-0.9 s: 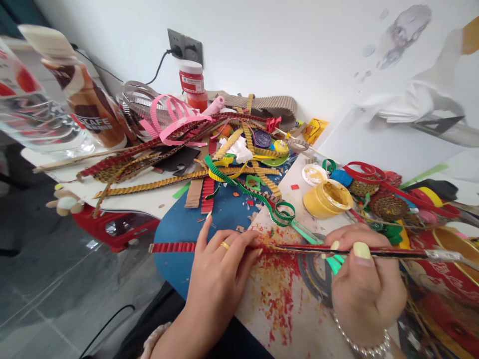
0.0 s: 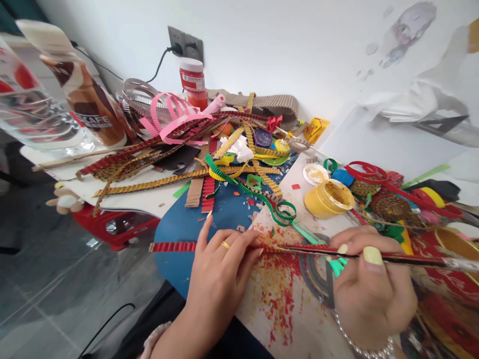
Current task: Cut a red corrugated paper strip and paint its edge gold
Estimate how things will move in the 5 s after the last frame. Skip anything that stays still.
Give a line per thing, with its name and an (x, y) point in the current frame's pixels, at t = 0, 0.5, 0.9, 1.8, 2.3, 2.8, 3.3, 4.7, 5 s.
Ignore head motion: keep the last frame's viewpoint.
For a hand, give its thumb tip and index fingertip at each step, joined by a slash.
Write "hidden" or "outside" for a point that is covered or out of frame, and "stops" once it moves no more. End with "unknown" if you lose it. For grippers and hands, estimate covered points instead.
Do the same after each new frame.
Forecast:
thin red-handled paintbrush: (376, 256) (358, 248) (355, 246) (353, 246) (355, 248) (353, 248) (355, 250) (390, 242) (394, 243)
right hand: (364, 249)/(343, 256) (357, 245)/(333, 247) (349, 245)/(328, 245) (348, 245)/(327, 246) (349, 244)/(328, 248) (345, 244)/(326, 247) (350, 247)/(329, 251) (400, 245)/(380, 234) (392, 244)/(375, 229)

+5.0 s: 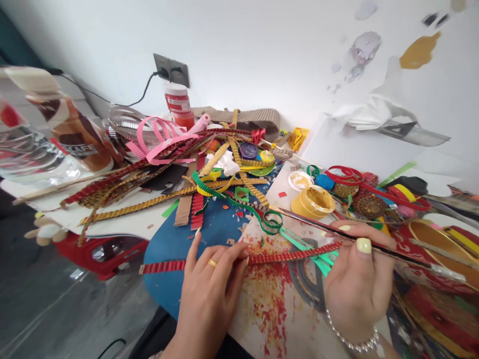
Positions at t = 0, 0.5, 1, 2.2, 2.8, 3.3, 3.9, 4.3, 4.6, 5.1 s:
thin red-handled paintbrush: (362, 242) (366, 239) (358, 233) (406, 220) (411, 222) (424, 230) (408, 222) (412, 226) (419, 230) (425, 232)
left hand: (241, 260)/(245, 250) (236, 259)/(243, 245) (228, 267)/(237, 253) (235, 271)/(242, 252) (234, 272)/(241, 253) (235, 274)/(242, 253) (237, 274)/(242, 253) (236, 274)/(242, 253) (236, 274)/(242, 255) (233, 288)/(249, 276)
right hand: (360, 244)/(346, 231) (351, 240)/(347, 228) (349, 236)/(340, 225) (414, 217)/(379, 215) (420, 219)/(386, 217) (435, 227)/(396, 220) (416, 221)/(380, 217) (418, 225)/(383, 221) (426, 227)/(390, 221) (439, 231)/(400, 226)

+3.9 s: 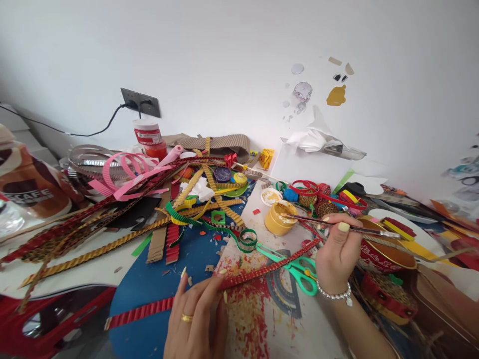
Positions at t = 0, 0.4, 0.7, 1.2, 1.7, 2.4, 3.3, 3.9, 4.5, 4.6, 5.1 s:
thin red-handled paintbrush: (341, 225) (344, 228) (347, 230) (350, 231) (323, 257) (290, 268) (288, 265) (287, 264) (291, 268) stops
left hand: (218, 303)/(222, 279) (216, 303)/(222, 279) (216, 303)/(221, 281) (214, 319)/(229, 301) (223, 339)/(224, 301) (226, 337)/(226, 301) (224, 339)/(226, 301) stops
right hand: (344, 224)/(326, 224) (345, 227)/(328, 227) (349, 228)/(331, 226) (356, 229)/(337, 229) (321, 255)/(306, 263) (288, 265)/(276, 276) (287, 262)/(273, 272) (285, 260)/(272, 270) (288, 266)/(277, 275) stops

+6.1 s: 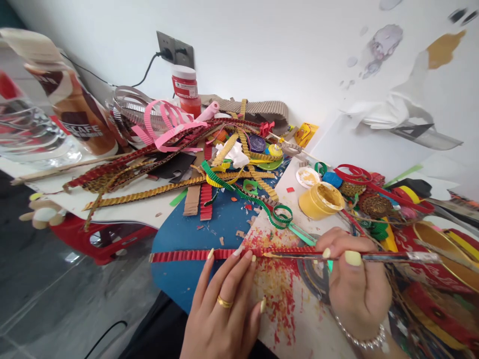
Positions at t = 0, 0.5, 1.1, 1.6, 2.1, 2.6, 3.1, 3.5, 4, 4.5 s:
thin red-handled paintbrush: (350, 256) (340, 252) (337, 250) (336, 248) (336, 246) (343, 249) (353, 246) (341, 229) (350, 246) (335, 248)
right hand: (345, 252)/(328, 258) (339, 248)/(319, 254) (334, 247)/(314, 253) (331, 243)/(313, 251) (333, 245)/(315, 252) (338, 248)/(320, 252) (353, 241)/(333, 234) (360, 222)/(334, 225) (322, 239)/(326, 246) (315, 241)/(318, 251)

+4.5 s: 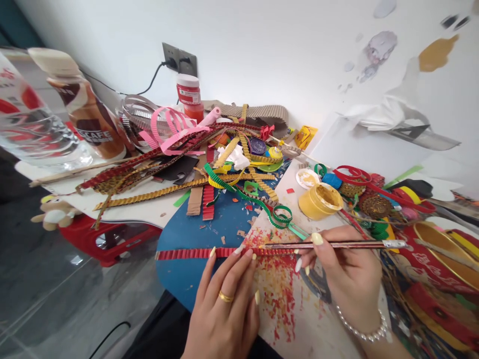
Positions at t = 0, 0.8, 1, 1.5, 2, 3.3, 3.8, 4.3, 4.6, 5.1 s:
thin red-handled paintbrush: (332, 245) (336, 231) (349, 240) (335, 253) (331, 253) (330, 255) (329, 254) (334, 256) (334, 256) (328, 258)
left hand: (250, 290)/(258, 265) (237, 287)/(254, 261) (237, 289)/(254, 261) (244, 290)/(256, 263) (244, 292)/(257, 264) (235, 287)/(253, 262) (236, 287)/(254, 262) unknown
right hand: (313, 239)/(315, 248) (325, 229)/(322, 227) (335, 230)/(334, 246) (320, 245)/(321, 263) (314, 246)/(315, 262) (312, 245)/(314, 260) (311, 246)/(312, 260) (315, 245)/(316, 258) (316, 248)/(319, 264) (317, 247)/(313, 263)

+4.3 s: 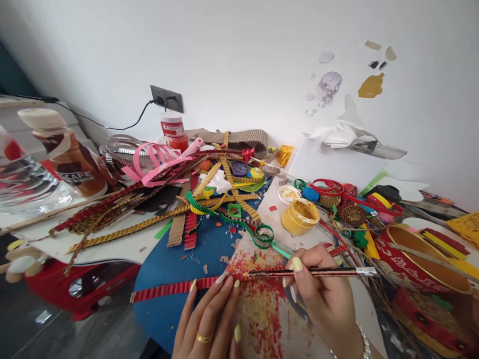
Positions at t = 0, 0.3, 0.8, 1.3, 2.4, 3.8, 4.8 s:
right hand: (292, 265)/(294, 279) (292, 268)/(297, 284) (293, 266)/(292, 284) (291, 267)/(293, 283) (294, 268)/(296, 287) (305, 264)/(298, 280) (297, 265)/(292, 279)

